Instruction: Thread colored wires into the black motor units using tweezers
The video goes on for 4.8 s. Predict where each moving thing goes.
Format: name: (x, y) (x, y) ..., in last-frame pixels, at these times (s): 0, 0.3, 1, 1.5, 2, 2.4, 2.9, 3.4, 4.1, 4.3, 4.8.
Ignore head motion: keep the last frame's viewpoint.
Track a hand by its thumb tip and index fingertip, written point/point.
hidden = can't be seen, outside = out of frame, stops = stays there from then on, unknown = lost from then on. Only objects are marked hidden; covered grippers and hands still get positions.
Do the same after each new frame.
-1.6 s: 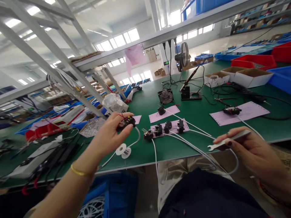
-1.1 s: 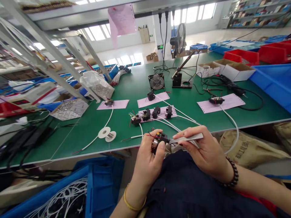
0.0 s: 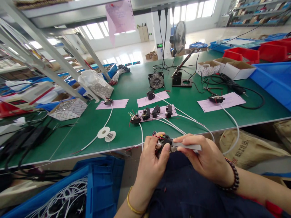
small silver wrench: (186, 146) (185, 144) (187, 143) (187, 132) (179, 136) (183, 151) (180, 138) (183, 151) (182, 134) (184, 132) (187, 140)
left hand: (166, 144)/(165, 136) (166, 144)/(165, 136) (165, 145)/(164, 136) (163, 146)/(164, 136) (166, 149)/(166, 137) (164, 143)/(163, 136) (167, 152)/(168, 138) (163, 144)/(163, 136) (166, 148)/(166, 136) (165, 146)/(166, 135) (166, 145)/(166, 136)
right hand: (182, 148)/(182, 145) (181, 146)/(181, 143) (182, 146)/(184, 143) (183, 133)/(185, 132) (180, 129)/(181, 133) (178, 152)/(177, 150) (180, 131)/(180, 134) (178, 154)/(176, 154) (180, 131)/(181, 135) (183, 129)/(184, 133) (181, 141)/(180, 143)

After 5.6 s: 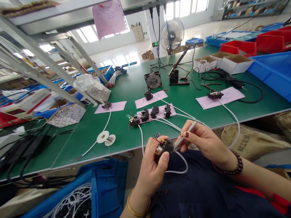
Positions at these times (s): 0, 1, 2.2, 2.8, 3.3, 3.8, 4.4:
small silver wrench: (185, 135) (185, 137) hidden hidden (176, 122) (170, 146) (171, 129)
black motor unit with white cable: (164, 149) (164, 149) (113, 103) (113, 106) stops
black motor unit with white cable: (106, 105) (106, 105) hidden (98, 104) (95, 131) (139, 145) (141, 148)
left hand: (165, 152)/(167, 139) (165, 152)/(168, 140) (119, 104)/(119, 102) (102, 105)/(101, 101) (101, 135)/(104, 121) (147, 146)/(148, 135) (151, 151)/(153, 137)

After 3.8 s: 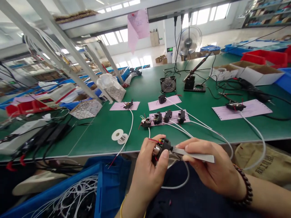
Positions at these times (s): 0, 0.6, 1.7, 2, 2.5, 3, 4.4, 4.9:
small silver wrench: (193, 154) (191, 137) (190, 141) (197, 139) (190, 139) (196, 142) (197, 154) (197, 141)
black motor unit with white cable: (163, 149) (168, 151) (170, 151) (170, 150) (174, 151) (174, 150) (175, 150) (181, 151)
left hand: (164, 150)/(164, 139) (168, 156)/(170, 142) (169, 155)/(169, 142) (169, 154)/(168, 141) (172, 156)/(170, 142) (170, 154)/(170, 141) (172, 156)/(171, 142) (175, 159)/(176, 144)
right hand: (186, 160)/(185, 156) (190, 132)/(189, 138) (185, 140)/(184, 143) (193, 137)/(192, 139) (187, 136)/(187, 141) (194, 143)/(192, 146) (192, 155)/(190, 155) (198, 138)/(196, 145)

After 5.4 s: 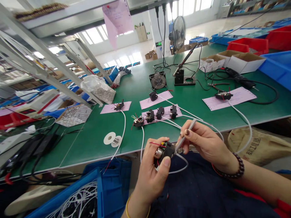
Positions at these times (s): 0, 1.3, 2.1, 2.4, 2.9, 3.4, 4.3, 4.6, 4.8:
small silver wrench: (186, 135) (185, 140) (186, 140) (186, 140) (185, 140) (187, 146) (174, 133) (171, 130) (171, 131)
black motor unit with white cable: (165, 151) (163, 148) (163, 149) (163, 149) (163, 149) (156, 149) (152, 141) stops
left hand: (167, 155)/(168, 141) (165, 151)/(165, 141) (165, 151)/(166, 142) (165, 152)/(165, 142) (165, 152)/(165, 142) (159, 154)/(155, 137) (153, 143)/(156, 135) stops
right hand: (185, 132)/(184, 138) (181, 142)/(180, 146) (182, 142)/(182, 145) (182, 143)/(181, 145) (181, 141)/(181, 145) (185, 147)/(183, 147) (170, 132)/(168, 137) (169, 125)/(170, 133) (170, 130)/(169, 135)

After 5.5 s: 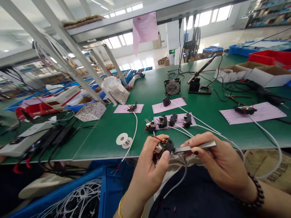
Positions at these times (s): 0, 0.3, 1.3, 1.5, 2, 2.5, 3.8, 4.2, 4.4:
small silver wrench: (195, 147) (195, 148) (197, 146) (196, 143) (202, 150) (191, 139) (193, 140) (193, 139) (193, 137)
left hand: (166, 150)/(168, 139) (166, 151)/(168, 141) (169, 152)/(171, 141) (170, 154)/(172, 145) (169, 160)/(171, 141) (165, 149)/(167, 136) (167, 150)/(168, 139) stops
right hand: (191, 147)/(189, 148) (192, 149)/(190, 150) (197, 147)/(191, 149) (196, 139)/(192, 145) (202, 150)/(197, 150) (191, 134)/(187, 139) (195, 135)/(191, 142) (196, 136)/(191, 142) (196, 132)/(191, 140)

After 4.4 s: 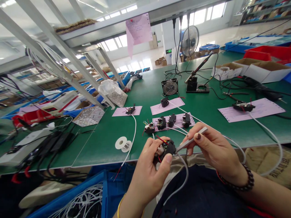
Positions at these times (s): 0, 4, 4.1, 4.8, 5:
small silver wrench: (191, 139) (226, 115) (226, 115) (227, 116) (224, 116)
black motor unit with white cable: (166, 150) (122, 109) stops
right hand: (194, 134)/(190, 142) (241, 109)/(229, 116) (238, 111)/(229, 116) (224, 117)/(223, 120) (222, 121)/(221, 121)

